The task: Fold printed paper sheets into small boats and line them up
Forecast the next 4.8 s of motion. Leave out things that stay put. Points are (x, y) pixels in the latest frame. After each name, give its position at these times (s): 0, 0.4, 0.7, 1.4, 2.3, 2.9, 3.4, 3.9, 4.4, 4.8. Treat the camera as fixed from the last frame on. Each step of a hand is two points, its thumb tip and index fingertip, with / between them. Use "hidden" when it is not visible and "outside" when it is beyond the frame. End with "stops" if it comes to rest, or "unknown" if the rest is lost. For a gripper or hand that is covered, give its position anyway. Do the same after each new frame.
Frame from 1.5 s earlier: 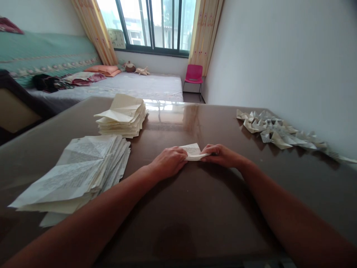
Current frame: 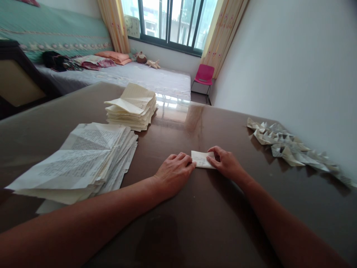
small folded printed paper sheet: (203, 159) (204, 160) (205, 159) (203, 159) (203, 153) (203, 157) (202, 156) (199, 154) stops
left hand: (190, 171)/(196, 166) (196, 172)/(200, 167) (198, 178)/(203, 169) (198, 177)/(202, 168) (196, 173)/(200, 168) (190, 168)/(198, 164) (191, 172)/(201, 167) (192, 172)/(200, 169) stops
right hand: (208, 158)/(208, 155) (208, 158)/(208, 154) (212, 153)/(212, 149) (216, 176)/(207, 168) (207, 158)/(210, 139) (214, 159)/(211, 160) (216, 168)/(210, 167) (209, 157)/(210, 162) stops

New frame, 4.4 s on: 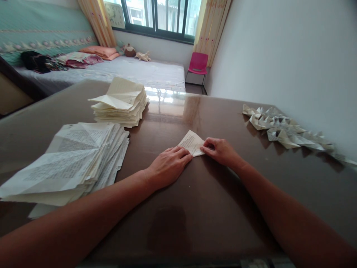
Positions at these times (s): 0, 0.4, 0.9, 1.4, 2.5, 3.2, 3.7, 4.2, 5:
left hand: (187, 164)/(194, 159) (188, 165)/(197, 158) (189, 164)/(197, 158) (188, 163)/(197, 157) (187, 154)/(187, 156) (186, 151)/(185, 147) (186, 149)/(186, 148) (186, 148)/(186, 148) (188, 165)/(193, 157)
right hand: (202, 149)/(205, 150) (202, 148)/(205, 150) (202, 149)/(201, 148) (209, 154)/(209, 156) (200, 161)/(195, 157) (193, 154)/(195, 154) (195, 156)/(193, 154) (200, 159)/(192, 156) (200, 162)/(194, 150)

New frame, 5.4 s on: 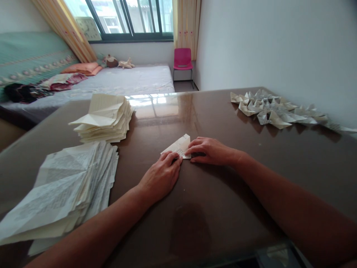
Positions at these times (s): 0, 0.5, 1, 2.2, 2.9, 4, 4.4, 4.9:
small folded printed paper sheet: (179, 148) (180, 148) (179, 148) (182, 157) (184, 162) stops
left hand: (180, 168)/(185, 159) (182, 169)/(187, 160) (187, 173)/(192, 158) (185, 168)/(192, 163) (177, 172)/(179, 167) (177, 164)/(178, 165) (175, 159)/(175, 161) (176, 157)/(174, 158)
right hand: (192, 161)/(186, 156) (192, 160)/(185, 156) (193, 154)/(182, 152) (194, 148)/(186, 151) (189, 165)/(179, 157) (192, 163)/(192, 166) (193, 158)/(194, 161) (197, 158)/(197, 157)

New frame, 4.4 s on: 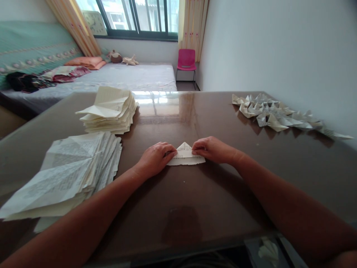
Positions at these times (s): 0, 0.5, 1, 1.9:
small folded printed paper sheet: (185, 155) (186, 155) (186, 155) (193, 154)
left hand: (176, 152)/(176, 155) (177, 151)/(175, 152) (175, 153)/(176, 150) (186, 163)/(200, 156)
right hand: (193, 153)/(194, 156) (197, 154)/(197, 153) (197, 153)/(199, 152) (202, 148)/(200, 149)

